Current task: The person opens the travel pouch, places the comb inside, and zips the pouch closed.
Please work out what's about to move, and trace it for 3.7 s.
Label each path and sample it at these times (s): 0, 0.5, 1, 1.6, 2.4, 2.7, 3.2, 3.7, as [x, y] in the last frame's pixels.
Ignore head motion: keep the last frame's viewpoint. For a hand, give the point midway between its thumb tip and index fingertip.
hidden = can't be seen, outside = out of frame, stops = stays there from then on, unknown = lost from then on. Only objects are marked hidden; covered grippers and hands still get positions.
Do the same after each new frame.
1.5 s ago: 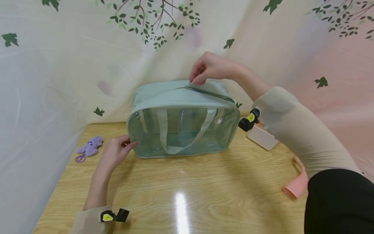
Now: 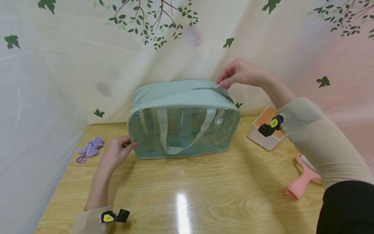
right hand: [220, 85] [229, 89] [236, 94] [240, 99] [240, 109] [239, 115] [237, 120] [235, 122]

